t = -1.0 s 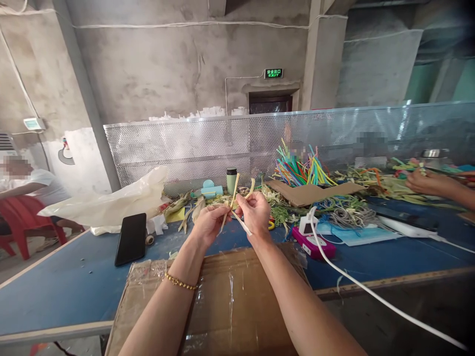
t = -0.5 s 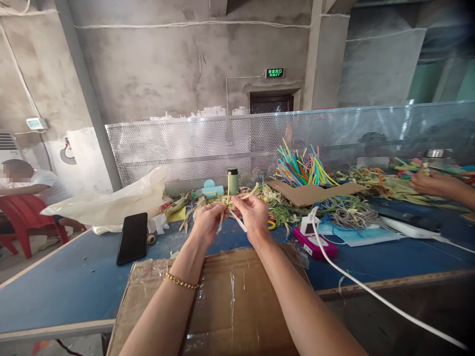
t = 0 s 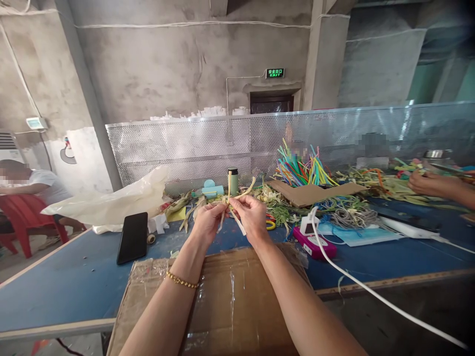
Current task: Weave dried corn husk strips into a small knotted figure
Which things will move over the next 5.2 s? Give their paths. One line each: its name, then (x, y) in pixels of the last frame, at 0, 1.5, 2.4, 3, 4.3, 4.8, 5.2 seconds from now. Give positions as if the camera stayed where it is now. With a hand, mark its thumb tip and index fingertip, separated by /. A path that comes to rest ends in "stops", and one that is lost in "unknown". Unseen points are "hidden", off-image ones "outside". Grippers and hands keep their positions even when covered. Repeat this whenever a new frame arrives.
right hand: (229, 198)/(232, 204) (232, 204)/(235, 209) (237, 200)/(243, 203) (240, 193)/(249, 201) (231, 211)/(226, 198) (239, 198)/(239, 202) (232, 206)/(234, 212)

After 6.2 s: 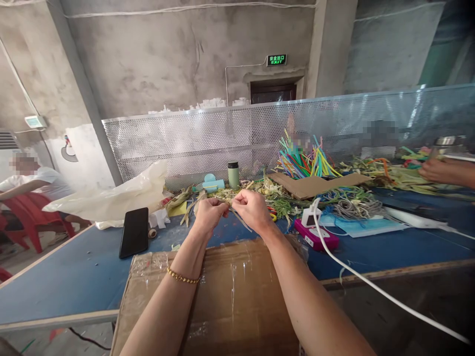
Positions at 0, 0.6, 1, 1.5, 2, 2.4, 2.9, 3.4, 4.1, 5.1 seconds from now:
knotted corn husk strips: (229, 205) (229, 204) (232, 206) (240, 214) (233, 211) (235, 209) (229, 205) (229, 204) stops
left hand: (228, 206)/(228, 213) (228, 211)/(229, 216) (230, 212)/(225, 217) (238, 219)/(238, 223) (234, 215)/(234, 221) (236, 215)/(236, 218) (232, 209)/(232, 212) (233, 197)/(231, 211) (229, 194)/(225, 209) (233, 197)/(231, 207)
right hand: (234, 203)/(236, 206) (228, 199)/(229, 205) (230, 198)/(231, 201) (235, 188)/(235, 192) (232, 202)/(233, 206) (232, 196)/(231, 202) (230, 203)/(229, 207) (227, 203)/(231, 208) (230, 202)/(230, 205) (234, 199)/(230, 203)

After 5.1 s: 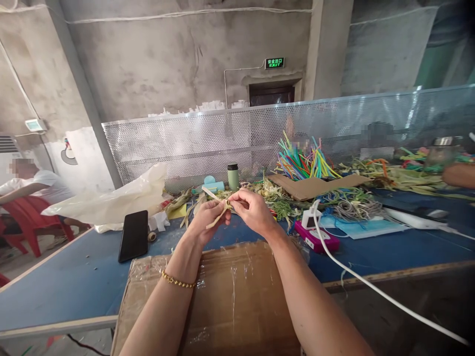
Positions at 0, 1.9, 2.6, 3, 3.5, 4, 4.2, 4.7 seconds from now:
knotted corn husk strips: (226, 204) (219, 201) (221, 199) (224, 200) (229, 205) (236, 209) stops
left hand: (232, 200)/(230, 209) (219, 192)/(213, 206) (222, 191)/(216, 207) (227, 194)/(222, 209) (236, 202)/(225, 217) (240, 207)/(238, 206) (242, 210)/(238, 205) (242, 216)/(238, 217)
right hand: (233, 201)/(230, 205) (223, 203)/(222, 207) (224, 202)/(223, 205) (226, 197)/(229, 204) (239, 188)/(241, 193) (234, 196)/(237, 204) stops

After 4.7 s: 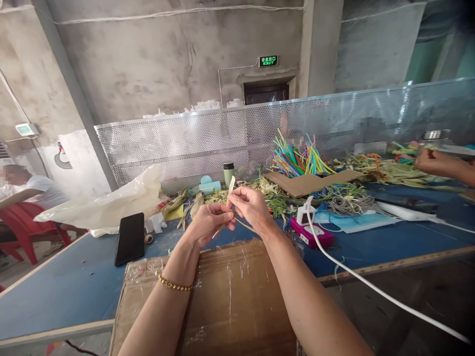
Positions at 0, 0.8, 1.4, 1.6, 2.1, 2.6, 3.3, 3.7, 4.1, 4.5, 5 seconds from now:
knotted corn husk strips: (230, 210) (227, 204) (225, 204) (225, 204) (220, 201) (219, 201) (221, 202) (225, 201) (224, 202) (216, 200) (218, 201)
left hand: (236, 215)/(233, 216) (229, 207)/(226, 201) (229, 203)/(226, 206) (229, 203)/(226, 208) (223, 199)/(221, 204) (223, 197)/(220, 203) (225, 199)/(223, 204) (228, 200)/(228, 205) (228, 203)/(228, 206) (218, 196)/(214, 201) (219, 197)/(216, 205)
right hand: (228, 195)/(230, 201) (228, 197)/(230, 207) (225, 199)/(230, 203) (225, 198)/(230, 203) (222, 203)/(223, 207) (217, 202)/(224, 207) (220, 197)/(225, 204) (222, 196)/(228, 203) (224, 194)/(229, 201) (225, 194)/(226, 201) (217, 205)/(221, 211)

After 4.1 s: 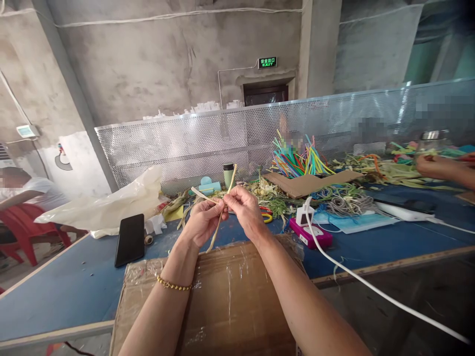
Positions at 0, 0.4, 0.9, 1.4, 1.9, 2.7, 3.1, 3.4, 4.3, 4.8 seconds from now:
left hand: (228, 204)/(227, 207) (218, 197)/(214, 202) (219, 198)/(216, 206) (223, 199)/(220, 207) (218, 196)/(214, 208) (222, 197)/(220, 206) (223, 200)/(223, 203) (222, 200)/(221, 205) (225, 200)/(223, 209) (225, 200)/(226, 202)
right hand: (223, 195)/(228, 202) (224, 195)/(226, 202) (217, 206)/(220, 212) (218, 201)/(221, 209) (213, 202)/(219, 210) (219, 197)/(221, 203) (221, 197)/(222, 202) (221, 198)/(221, 203) (220, 197)/(222, 203) (224, 194)/(227, 200)

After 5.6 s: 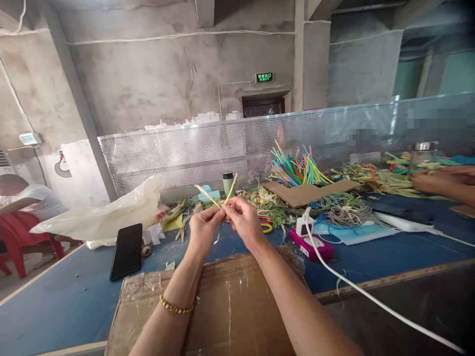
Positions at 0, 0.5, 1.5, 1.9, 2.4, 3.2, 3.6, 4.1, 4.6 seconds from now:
knotted corn husk strips: (223, 208) (223, 210) (223, 213) (229, 216) (229, 216) (223, 212) (225, 210) (225, 209) (220, 209)
left hand: (229, 211)/(230, 215) (229, 211)/(231, 219) (232, 219)/(228, 230) (234, 224)/(228, 221) (234, 224)/(228, 221) (228, 217)/(224, 216) (227, 212)/(229, 216) (227, 216)/(225, 212) (224, 213)/(221, 210)

